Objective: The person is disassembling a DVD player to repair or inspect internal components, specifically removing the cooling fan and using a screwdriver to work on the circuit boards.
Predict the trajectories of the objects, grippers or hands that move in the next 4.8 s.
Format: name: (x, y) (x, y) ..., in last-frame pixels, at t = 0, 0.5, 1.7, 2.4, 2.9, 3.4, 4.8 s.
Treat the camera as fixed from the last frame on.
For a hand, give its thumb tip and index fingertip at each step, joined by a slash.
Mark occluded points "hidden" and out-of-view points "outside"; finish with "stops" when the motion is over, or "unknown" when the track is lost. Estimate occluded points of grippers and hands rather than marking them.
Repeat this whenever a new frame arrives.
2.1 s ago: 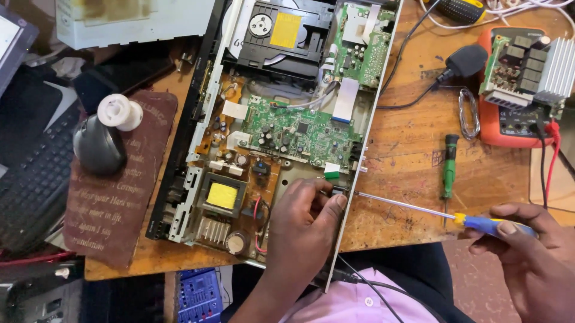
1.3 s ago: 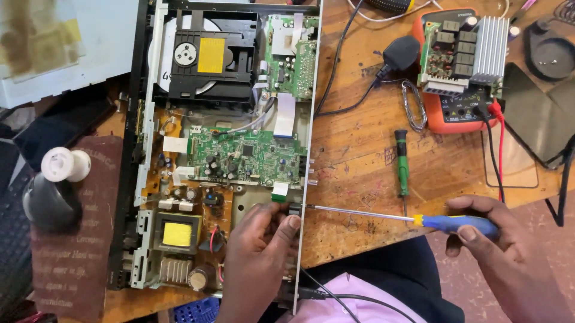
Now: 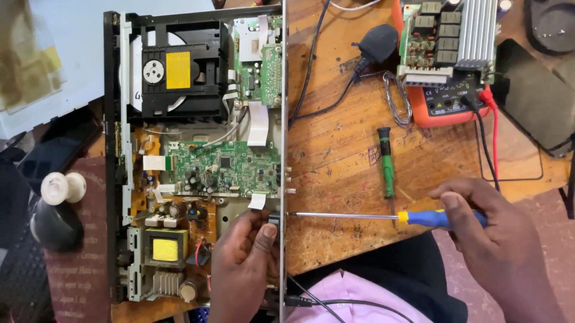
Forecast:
blue and yellow screwdriver: (402, 217) (398, 218) (394, 219) (390, 233) (410, 239) (398, 235) (398, 246)
open DVD player: (199, 160) (197, 160) (196, 166) (189, 180) (209, 175) (202, 180) (209, 177)
left hand: (273, 229)/(276, 224) (273, 229)/(273, 223) (272, 229)/(268, 221) (277, 252)/(272, 245) (294, 258)/(285, 242) (287, 255)/(279, 253) (283, 256)/(280, 251)
right hand: (445, 199)/(438, 199) (442, 202)/(435, 198) (425, 214)/(418, 197) (414, 253)/(405, 224) (423, 251)/(413, 220) (405, 245)/(413, 246) (397, 243)/(406, 270)

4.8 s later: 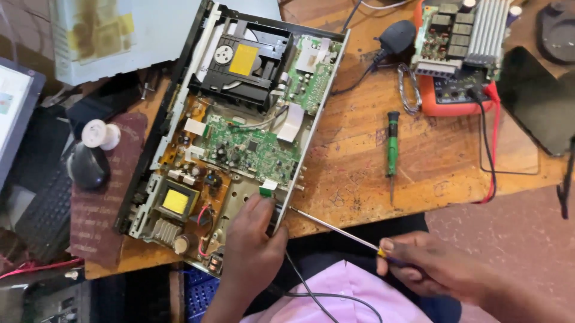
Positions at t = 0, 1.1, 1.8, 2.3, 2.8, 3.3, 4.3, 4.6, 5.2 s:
blue and yellow screwdriver: (377, 250) (372, 241) (372, 230) (379, 243) (458, 229) (447, 121) (454, 154) stops
open DVD player: (234, 141) (224, 140) (231, 131) (234, 144) (219, 138) (203, 133) (208, 130) stops
left hand: (275, 226)/(273, 220) (276, 224)/(268, 223) (273, 221)/(262, 222) (276, 222)/(266, 221) (278, 218)/(266, 219) (281, 211)/(277, 212) (173, 162)/(144, 147) (169, 161)/(148, 143) (190, 189)/(182, 165)
right hand: (377, 247)/(378, 273) (381, 253)/(386, 243) (377, 233)/(376, 254) (380, 229)/(377, 259) (415, 241)/(416, 239) (431, 157)/(428, 134) (278, 213)/(292, 186) (381, 155)/(373, 145) (482, 21)/outside

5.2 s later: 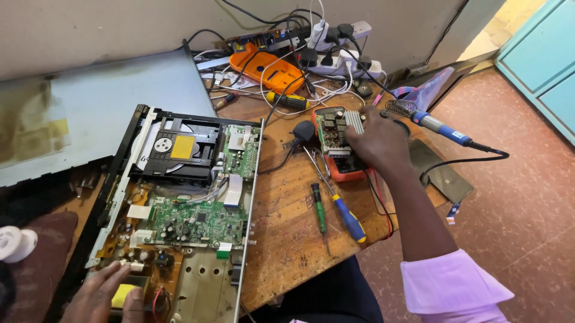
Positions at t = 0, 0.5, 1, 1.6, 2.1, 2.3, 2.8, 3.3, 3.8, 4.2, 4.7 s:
blue and yellow screwdriver: (337, 199) (337, 199) (337, 199) (335, 184) (277, 177) (259, 175) (254, 172) (272, 171) (287, 196) (300, 184) (280, 185)
small green circuit board with heatsink: (341, 131) (334, 170) (281, 229) (301, 223) (302, 224) (303, 223) (303, 223) (302, 223) (297, 226) (302, 225) (302, 235)
left hand: (135, 289)/(126, 264) (254, 260)/(240, 216) (266, 226)/(252, 206) (287, 253)/(266, 206) (286, 251)/(269, 207) (286, 251)/(267, 208) (286, 250)/(268, 208) (290, 248)/(269, 208) (292, 247)/(270, 206) (292, 245)/(268, 208) (291, 248)/(280, 224)
right hand: (347, 127)/(360, 114) (345, 162)/(307, 166) (354, 209)/(345, 208) (366, 199)/(370, 180) (375, 185)/(397, 141) (357, 185)/(389, 122) (354, 185)/(380, 122) (310, 195)/(348, 147) (307, 202)/(306, 203) (308, 145)/(289, 163) (308, 149)/(294, 182)

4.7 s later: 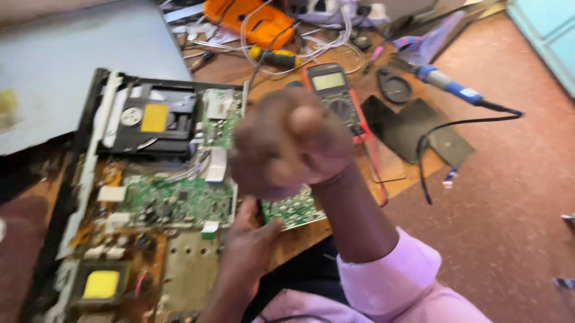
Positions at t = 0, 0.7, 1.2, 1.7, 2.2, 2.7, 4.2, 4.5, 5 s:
blue and yellow screwdriver: (268, 167) (244, 162) (269, 163) (272, 141) (301, 130) (382, 122) (384, 255) (356, 260) (354, 260)
small green circuit board with heatsink: (295, 206) (291, 194) (293, 192) (288, 194) (290, 191) (285, 196) stops
small metal screw: (268, 212) (265, 212) (266, 211) (272, 207) (274, 201) (298, 200) (288, 295) (263, 308) (265, 302)
left hand: (283, 222)/(271, 197) (282, 222)/(264, 176) (281, 217)/(256, 180) (278, 217)/(255, 177) (273, 219)/(249, 173) (282, 218)/(269, 190) (250, 296)/(251, 287) (252, 312)/(249, 298) (255, 311)/(248, 306)
right hand: (291, 119)/(274, 164) (185, 128)/(198, 104) (303, 113)/(284, 101) (264, 171)/(256, 167) (289, 163)/(276, 154) (359, 150)/(347, 138) (403, 248)/(393, 240) (376, 254)/(365, 247) (376, 255)/(363, 246)

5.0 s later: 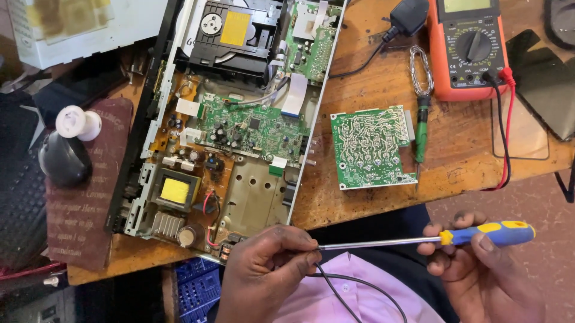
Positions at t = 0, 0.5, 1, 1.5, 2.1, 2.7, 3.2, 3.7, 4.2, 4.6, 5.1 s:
blue and yellow screwdriver: (444, 238) (433, 244) (436, 242) (408, 224) (402, 227) stops
small metal screw: (317, 249) (305, 243) (298, 244) (300, 205) (298, 207) stops
left hand: (318, 259)/(313, 252) (309, 254)/(303, 249) (321, 253)/(320, 227) (299, 223)/(292, 189) (296, 217)/(292, 196) stops
right hand: (478, 240)/(460, 225) (467, 257)/(462, 232) (479, 251)/(497, 227) (442, 238)/(462, 224) (443, 233)/(432, 225) (447, 217)/(443, 221) (447, 219)/(438, 221) (449, 221)/(438, 224) (447, 221)/(437, 222) (442, 228)/(431, 215) (443, 229)/(442, 215)

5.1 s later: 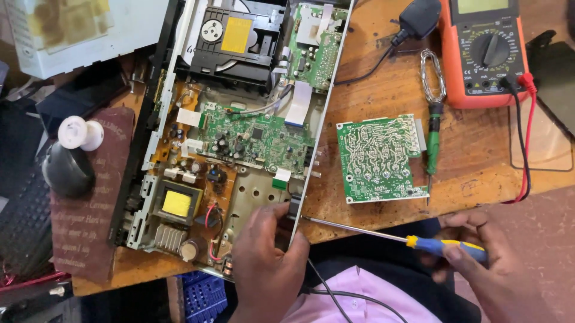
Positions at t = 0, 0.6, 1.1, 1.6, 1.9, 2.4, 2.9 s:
blue and yellow screwdriver: (411, 241) (412, 237) (414, 226) (413, 232) (413, 232) (411, 232) (408, 235)
left hand: (296, 229)/(293, 209) (297, 230)/(296, 211) (309, 218)/(294, 197) (306, 213)/(299, 187) (306, 213)/(299, 188) (306, 213)/(297, 198) (304, 212)/(296, 210)
right hand: (457, 241)/(456, 226) (454, 241)/(456, 236) (448, 241)/(445, 234) (446, 242)/(445, 236) (444, 240)/(443, 236) (447, 248)/(443, 231) (447, 237)/(435, 230)

